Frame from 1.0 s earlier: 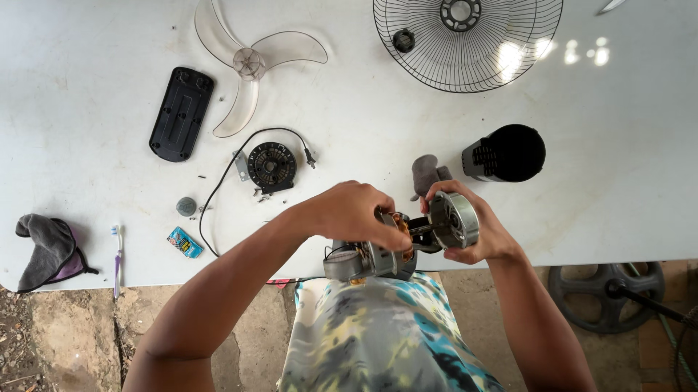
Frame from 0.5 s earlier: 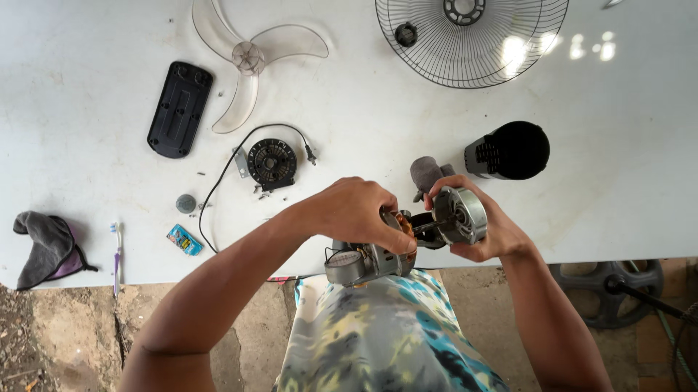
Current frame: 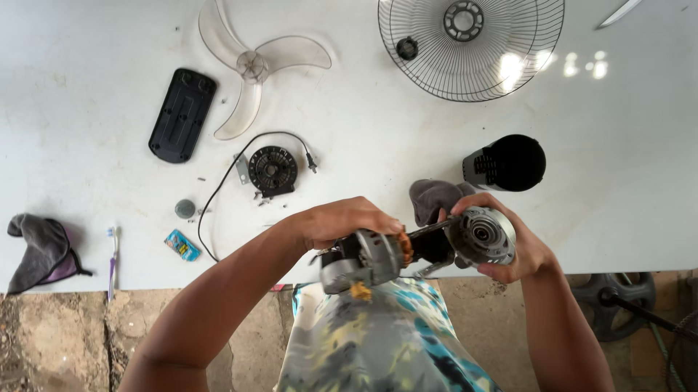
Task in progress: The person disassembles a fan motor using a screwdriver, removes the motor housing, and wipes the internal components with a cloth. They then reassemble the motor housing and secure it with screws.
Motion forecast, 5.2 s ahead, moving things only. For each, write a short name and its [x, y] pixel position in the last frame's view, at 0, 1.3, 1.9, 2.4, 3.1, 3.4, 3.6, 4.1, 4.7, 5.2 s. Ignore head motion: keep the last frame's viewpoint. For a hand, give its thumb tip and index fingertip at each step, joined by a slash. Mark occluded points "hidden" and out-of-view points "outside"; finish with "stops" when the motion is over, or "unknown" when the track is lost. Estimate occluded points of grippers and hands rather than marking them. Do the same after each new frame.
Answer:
fan motor with copper coils and shaft: [371, 257] [409, 144] [415, 151] [461, 160] [402, 135] [350, 130] [350, 138] [366, 130] [359, 175] [386, 171]
black fan stand with metal motor housing: [469, 238] [405, 211] [417, 195] [400, 220] [466, 253] [445, 231] [430, 219] [421, 204] [429, 203] [434, 177]
small grey cloth: [435, 199] [448, 207] [464, 208] [421, 235] [435, 194] [405, 186] [402, 187] [407, 172] [461, 176] [432, 227]
left hand: [397, 240]/[391, 248] [399, 110]/[426, 128] [401, 113]/[436, 133] [443, 110]/[472, 135] [359, 76]/[402, 79] [327, 97]/[347, 109] [330, 108]/[347, 125] [352, 102]/[374, 118] [370, 182]/[378, 156] [389, 188]/[387, 147]
right hand: [481, 264]/[456, 205] [491, 209]/[456, 183] [499, 188]/[474, 161] [420, 199]/[434, 178] [485, 200]/[454, 181] [462, 157]/[434, 172] [457, 154]/[431, 174] [468, 149]/[433, 161] [425, 219]/[455, 196] [427, 195]/[463, 182]

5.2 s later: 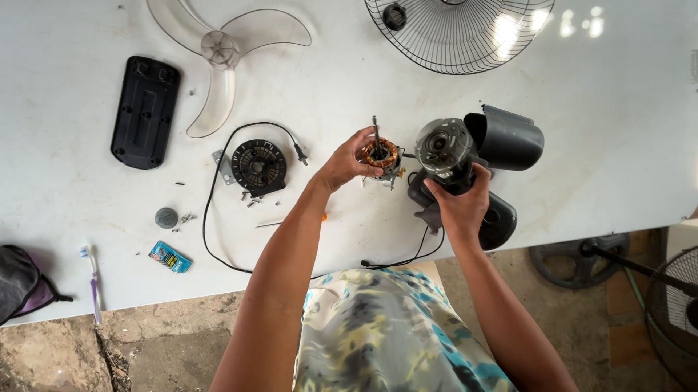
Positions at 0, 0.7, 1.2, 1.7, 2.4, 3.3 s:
black fan stand with metal motor housing: [453, 183] [462, 177] [440, 187] [404, 222] stops
small grey cloth: [433, 215] [455, 215] [449, 221] [459, 209] [452, 212] [333, 248]
left hand: [384, 176]/[376, 129] [367, 172]/[347, 135] [318, 212]/[314, 203] [277, 259]/[272, 250] [243, 276]/[243, 268] [143, 263]/[115, 265]
right hand: [426, 182]/[463, 165] [456, 193]/[491, 164] [461, 193]/[473, 181] [477, 190]/[491, 177] [482, 221]/[478, 218] [362, 260]/[356, 212]

